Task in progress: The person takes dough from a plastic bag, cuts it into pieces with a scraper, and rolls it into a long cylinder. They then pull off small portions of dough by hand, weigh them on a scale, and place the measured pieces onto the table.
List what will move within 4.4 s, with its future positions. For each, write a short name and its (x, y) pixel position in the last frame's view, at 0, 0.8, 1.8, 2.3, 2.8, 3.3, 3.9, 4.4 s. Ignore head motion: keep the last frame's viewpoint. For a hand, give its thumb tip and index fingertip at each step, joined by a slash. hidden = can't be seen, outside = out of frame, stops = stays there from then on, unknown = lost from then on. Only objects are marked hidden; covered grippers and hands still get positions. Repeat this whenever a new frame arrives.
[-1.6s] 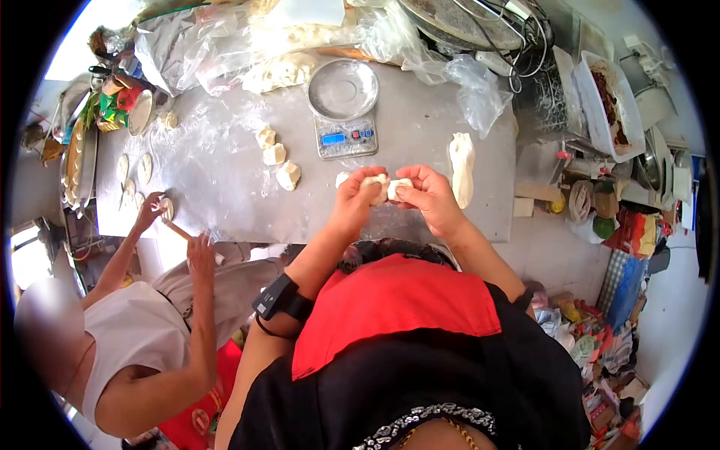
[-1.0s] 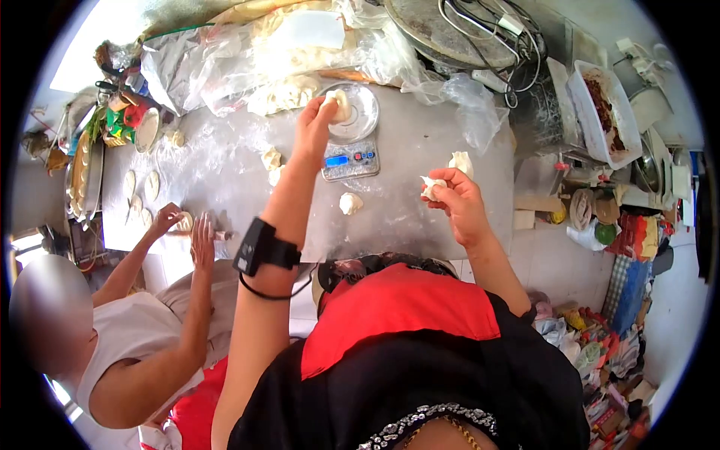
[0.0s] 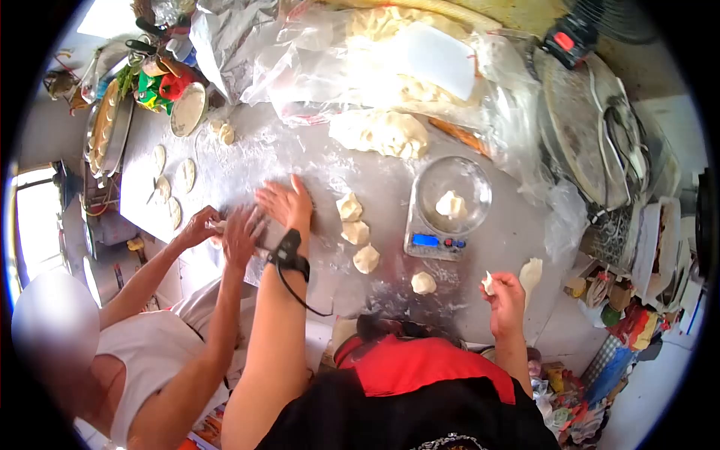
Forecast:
small dough ball: (451, 206) (451, 206) (433, 196) (282, 192) (283, 181) stops
small scrap of dough: (488, 283) (483, 295) (505, 347) (486, 334) (492, 329) (495, 322) (498, 307) (508, 295)
small dough ball: (423, 283) (423, 283) (423, 283) (423, 283) (447, 241) (458, 198) (458, 198) (482, 230)
left hand: (294, 177)/(262, 183) (339, 199)/(323, 177) (448, 199)/(442, 194) (328, 212)/(307, 197) (449, 257)/(455, 232) (390, 234)/(389, 218) (415, 210)/(413, 194) (483, 243)/(488, 220)
right hand: (496, 280)/(494, 276) (488, 293)/(487, 283) (515, 335)/(510, 338) (493, 327)/(490, 323) (498, 322)/(495, 318) (501, 317)/(498, 311) (492, 314)/(498, 295) (509, 302)/(513, 279)

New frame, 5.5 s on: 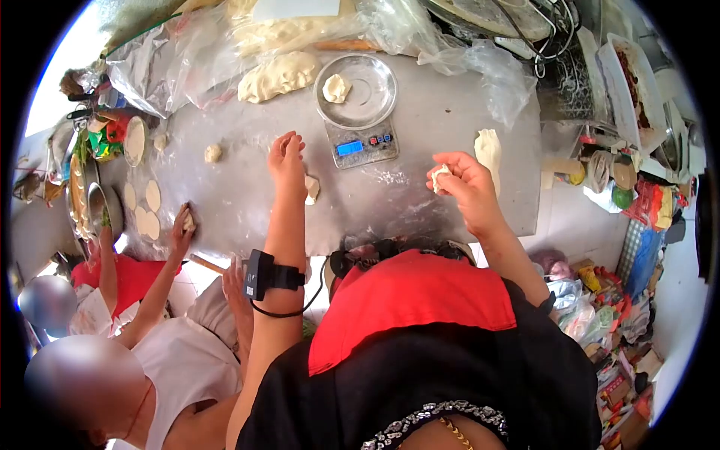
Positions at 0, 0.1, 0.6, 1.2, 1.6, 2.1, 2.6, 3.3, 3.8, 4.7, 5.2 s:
small scrap of dough: (440, 177) (435, 175) (437, 178) (449, 171) (444, 182) (441, 189) (449, 195) (440, 179) (435, 138) (454, 176) (440, 165)
small dough ball: (336, 89) (336, 89) (336, 89) (348, 90) (216, 139) (166, 158) stops
small dough ball: (282, 155) (282, 155) (282, 155) (282, 155) (282, 155) (299, 123) (364, 71) (364, 71) (389, 94) (358, 90) (358, 90)
small dough ball: (288, 175) (288, 175) (288, 175) (288, 175) (288, 175) (288, 175) (324, 168) (405, 196) stops
left hand: (295, 138)/(295, 133) (294, 140)/(294, 135) (302, 121)/(300, 116) (350, 92)/(337, 80) (202, 144)/(204, 137) (313, 129)/(301, 113) (322, 180)/(321, 157) (332, 96)/(326, 82) (382, 103)/(385, 85) (312, 124)/(304, 115) (317, 148)/(315, 140)
right hand: (441, 174)/(434, 161) (437, 174)/(430, 159) (439, 176)/(431, 163) (450, 167)/(445, 154) (447, 180)/(441, 166) (441, 184)/(437, 171) (451, 190)/(445, 177) (442, 178)/(439, 164) (437, 139)/(432, 128) (457, 170)/(446, 166) (443, 164)/(433, 157)

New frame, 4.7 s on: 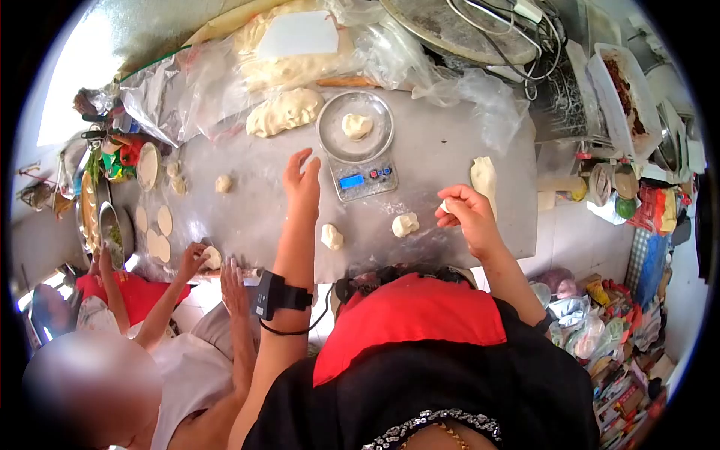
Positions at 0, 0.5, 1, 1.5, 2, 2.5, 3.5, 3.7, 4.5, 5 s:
small scrap of dough: (447, 206) (433, 196) (438, 191) (437, 187) (428, 186) (418, 184) (425, 212) (423, 207) hidden hidden
small dough ball: (357, 126) (357, 126) (357, 126) (354, 135) (371, 198) (324, 123) (324, 123) (324, 123) (262, 165) (184, 192)
left hand: (315, 160)/(309, 151) (321, 182)/(319, 174) (320, 143)/(315, 133) (362, 136)/(356, 121) (387, 203)/(383, 175) (306, 117)/(325, 112) (299, 171)/(308, 167) (301, 153)/(301, 149) (251, 173)/(249, 163) (341, 231)/(328, 221)
right hand: (448, 200)/(439, 197) (435, 195)/(426, 189) (437, 193)/(432, 182) (435, 191)/(430, 176) (391, 202)/(383, 164) (424, 182)/(413, 174) (429, 203)/(423, 206) (428, 199)/(422, 203) (429, 200)/(425, 200) (420, 217)/(415, 212)

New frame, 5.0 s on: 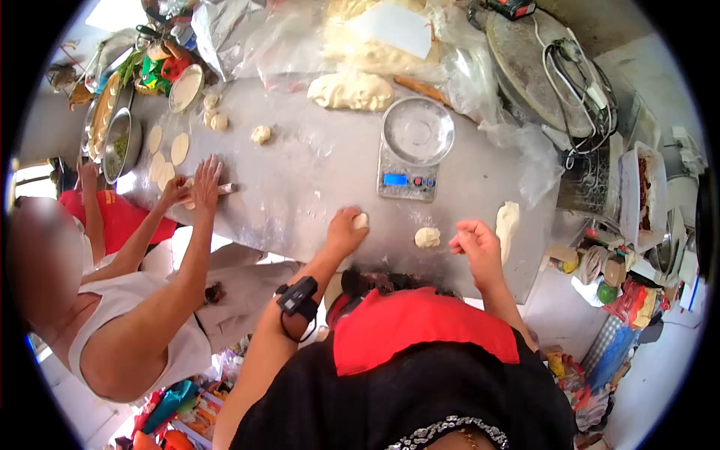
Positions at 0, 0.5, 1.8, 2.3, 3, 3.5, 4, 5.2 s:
small scrap of dough: hidden hidden (450, 251) (459, 219) hidden hidden hidden hidden
small dough ball: (360, 222) (411, 151) (411, 151) (411, 160) (378, 204) (398, 217) hidden (406, 155)
long dough strip: (506, 229) (506, 229) (506, 229) (506, 229) (506, 229) (458, 228) (429, 264) (454, 258)
left hand: (368, 224)/(358, 210) (384, 152)/(380, 147) (347, 194)/(340, 179) (409, 167)/(408, 152) (378, 198)/(383, 184) (408, 215)/(407, 202) (407, 210)/(408, 193) (351, 196)/(345, 182)
right hand: (461, 233)/(457, 227) (470, 232)/(466, 223) (453, 243)/(447, 241) (455, 221)/(455, 214) (466, 206)/(476, 189) (452, 237)/(458, 223) (430, 278)/(422, 262) (457, 261)/(458, 241)

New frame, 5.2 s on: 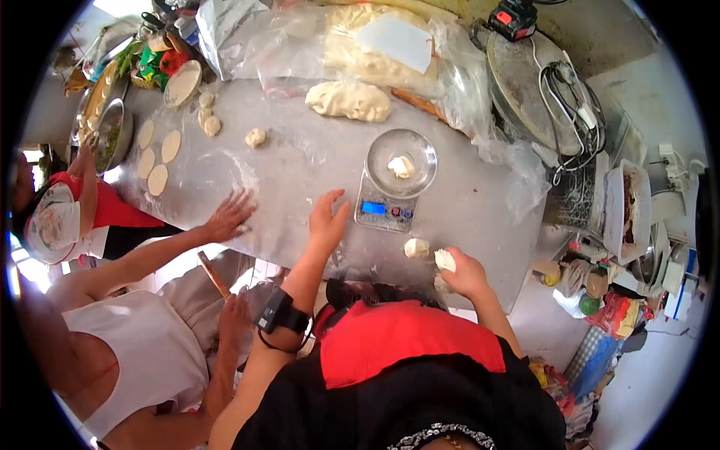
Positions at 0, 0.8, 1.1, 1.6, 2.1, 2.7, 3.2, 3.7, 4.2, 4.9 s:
small dough ball: (401, 168) (401, 168) (405, 168) (408, 194) (393, 165) (393, 165) (393, 165) (380, 171) (225, 149) (214, 124)
long dough strip: (444, 269) (448, 254) (448, 251) (450, 260) stops
left hand: (345, 205)/(340, 190) (380, 172)/(376, 154) (396, 175)/(401, 155) (419, 194)/(420, 176) (370, 137)/(377, 137) (347, 170)/(345, 164) (371, 160)/(365, 148) (386, 164)/(386, 157) (199, 147)/(200, 152) (346, 200)/(345, 193)
right hand: (447, 271)/(448, 252) (452, 245)/(464, 227) (453, 221)/(453, 222) (421, 195)/(418, 194) (458, 209)/(456, 205) (451, 221)/(448, 218) (451, 220)/(447, 216) (452, 223)/(451, 219) (452, 227)/(448, 223) (420, 250)/(425, 241)

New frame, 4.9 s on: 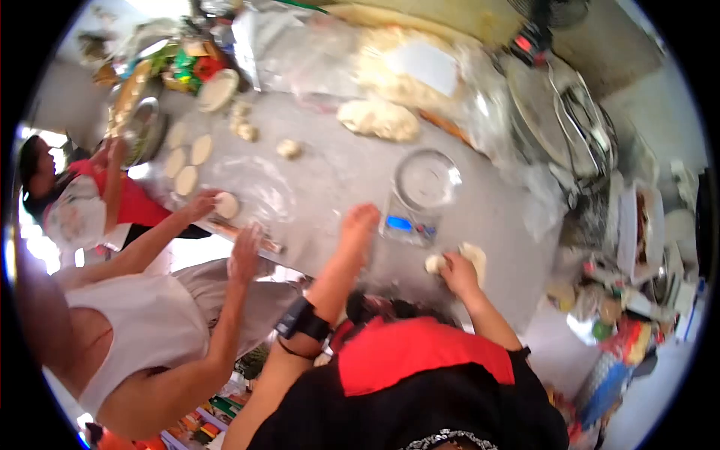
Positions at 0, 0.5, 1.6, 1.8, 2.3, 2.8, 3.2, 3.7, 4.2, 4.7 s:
small dough ball: (435, 264) (429, 242) (429, 178) (439, 177) (439, 177) (439, 177) (448, 180) (258, 145) (233, 155) (233, 155)
long dough strip: (475, 263) (475, 263) (475, 263) (475, 263) (475, 263) (468, 266) (467, 267) (467, 271) (449, 260) (448, 281)
left hand: (374, 210)/(373, 205) (442, 256)/(445, 235) (420, 159)/(432, 166) (379, 170)/(392, 174) (361, 202)/(371, 205) (386, 181)/(393, 184) (444, 185)/(448, 165) (261, 141)/(257, 143) (459, 271)/(455, 253) (453, 252)/(450, 248)
right hand: (441, 264)/(445, 257) (433, 243)/(435, 239) (469, 223)/(467, 215) (484, 250)/(484, 243) (470, 263)/(471, 255) (471, 256)/(477, 244) (468, 255)/(471, 237) (465, 266)/(479, 247) (446, 260)/(452, 248) (438, 288)/(439, 282)

